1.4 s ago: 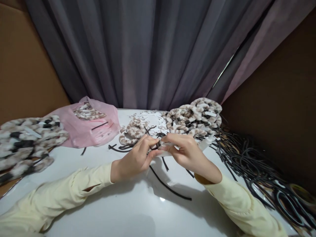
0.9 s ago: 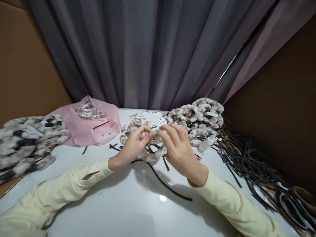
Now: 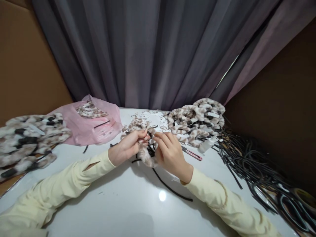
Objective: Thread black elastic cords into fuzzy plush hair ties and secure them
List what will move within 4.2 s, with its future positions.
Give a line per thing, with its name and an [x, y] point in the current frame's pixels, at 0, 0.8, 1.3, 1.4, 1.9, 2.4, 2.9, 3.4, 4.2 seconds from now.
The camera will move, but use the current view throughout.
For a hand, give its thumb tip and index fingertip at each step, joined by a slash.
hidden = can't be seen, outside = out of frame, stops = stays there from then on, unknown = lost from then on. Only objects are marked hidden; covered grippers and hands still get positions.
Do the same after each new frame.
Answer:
fuzzy white and brown plush hair tie: [147, 153] [147, 154] [158, 135] [157, 134] [157, 137] [159, 149] [162, 150] [156, 146] [164, 154]
black elastic cord: [151, 149] [151, 148] [152, 147] [152, 147] [153, 144] [162, 135] [161, 139] [156, 142] [162, 139]
left hand: [151, 134]/[148, 133] [152, 134]/[147, 135] [150, 138]/[156, 137] [150, 137]/[156, 137] [152, 137]/[156, 136] [155, 138]/[158, 142] [156, 145]/[161, 141] [154, 134]/[159, 135] [156, 143]/[165, 138]
right hand: [157, 145]/[152, 142] [153, 142]/[152, 138] [153, 146]/[160, 157] [154, 148]/[162, 158] [162, 147]/[160, 154] [170, 139]/[165, 146] [166, 139]/[165, 147] [162, 147]/[163, 154] [173, 139]/[167, 145]

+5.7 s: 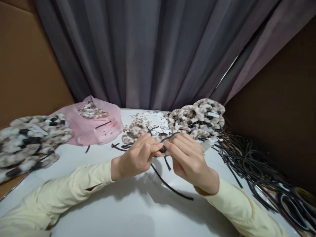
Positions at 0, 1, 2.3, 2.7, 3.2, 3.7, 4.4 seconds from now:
fuzzy white and brown plush hair tie: [161, 150] [161, 150] [159, 147] [161, 150] [164, 147] [160, 149] [145, 154]
black elastic cord: [167, 139] [163, 138] [157, 142] [161, 139] [163, 147] [164, 136] [154, 143]
left hand: [159, 150]/[164, 150] [160, 144]/[163, 147] [158, 135]/[158, 139] [160, 137]/[157, 143] [158, 146]/[164, 143] [157, 135]/[153, 140] [156, 129]/[149, 137]
right hand: [172, 149]/[164, 153] [166, 144]/[162, 142] [173, 137]/[165, 143] [173, 133]/[165, 139] [169, 135]/[164, 143] [169, 131]/[162, 128] [148, 147]/[151, 147]

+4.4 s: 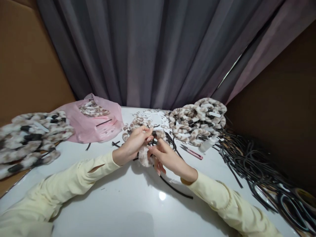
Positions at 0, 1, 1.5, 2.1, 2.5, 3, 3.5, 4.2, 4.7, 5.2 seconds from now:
fuzzy white and brown plush hair tie: [146, 153] [157, 145] [156, 155] [163, 144] [159, 148] [155, 142] [147, 146] [149, 148] [152, 148] [165, 141]
black elastic cord: [154, 142] [161, 136] [163, 139] [168, 133] [173, 147] [156, 124] [153, 124] [157, 135] [158, 138] [160, 138]
left hand: [156, 127]/[149, 135] [157, 134]/[153, 139] [162, 141]/[154, 145] [158, 140]/[150, 145] [157, 146]/[152, 151] [154, 127]/[149, 132] [154, 135]/[143, 132] [158, 131]/[153, 133] [161, 137]/[154, 139] [156, 137]/[158, 135]
right hand: [148, 146]/[151, 146] [164, 137]/[163, 142] [161, 133]/[164, 140] [157, 144]/[159, 146] [160, 148]/[163, 156] [162, 140]/[161, 136] [152, 144]/[148, 136] [157, 141]/[155, 151] unknown

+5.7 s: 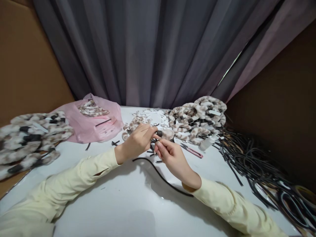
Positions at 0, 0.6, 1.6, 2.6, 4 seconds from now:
fuzzy white and brown plush hair tie: [163, 136] [158, 148] [151, 145] [155, 149] [154, 150]
black elastic cord: [159, 134] [161, 134] [154, 129] [162, 138] [161, 137]
left hand: [154, 134]/[160, 134] [156, 134]/[153, 141] [156, 130]/[147, 131] [162, 136]/[157, 140] [158, 133]/[156, 140]
right hand: [156, 142]/[155, 154] [170, 139]/[164, 144] [161, 147]/[158, 135] [160, 139]/[155, 139] [163, 146]/[158, 147]

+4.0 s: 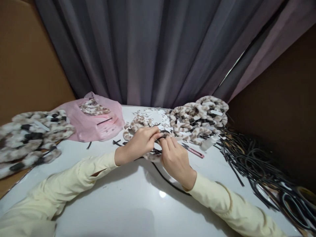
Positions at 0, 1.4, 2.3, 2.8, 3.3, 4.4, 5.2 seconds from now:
black elastic cord: [162, 136] [163, 137] [166, 152] [164, 156] [163, 159] [163, 155] [164, 156]
left hand: [159, 133]/[157, 140] [158, 139]/[163, 133] unknown
right hand: [165, 146]/[160, 147] [164, 137]/[163, 144] [171, 163]/[164, 152] [166, 165]/[166, 150] [165, 167]/[162, 154] [165, 160]/[163, 159] [167, 160]/[165, 162]

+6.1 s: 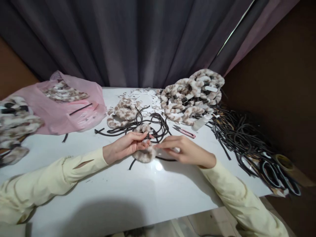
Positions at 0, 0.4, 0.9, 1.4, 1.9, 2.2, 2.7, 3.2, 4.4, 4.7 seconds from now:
fuzzy white and brown plush hair tie: [145, 146] [143, 148] [141, 148] [142, 148] [142, 148] [142, 148] [142, 147] [142, 147] [144, 152] [144, 153]
black elastic cord: [148, 137] [148, 143] stops
pink-handled thread snips: [185, 132] [181, 128] [165, 152] [160, 154] [159, 153] [159, 152] [158, 152] [157, 149] [177, 144] [186, 152]
left hand: [150, 134]/[151, 137] [151, 139]/[154, 144] [153, 141]/[154, 143] [153, 141]/[154, 143] [154, 140]/[154, 144] [154, 141]/[154, 144] [154, 141]/[155, 144] [154, 139]/[156, 145] [155, 146]/[154, 149] [155, 148]/[156, 151]
right hand: [165, 148]/[155, 146] [185, 134]/[186, 136] [168, 157]/[168, 155] [161, 156]/[160, 158] [160, 155]/[160, 157] [159, 156]/[159, 158] [158, 155]/[159, 161] [159, 153]/[159, 161] [173, 150]/[171, 147] [157, 152]/[152, 154]

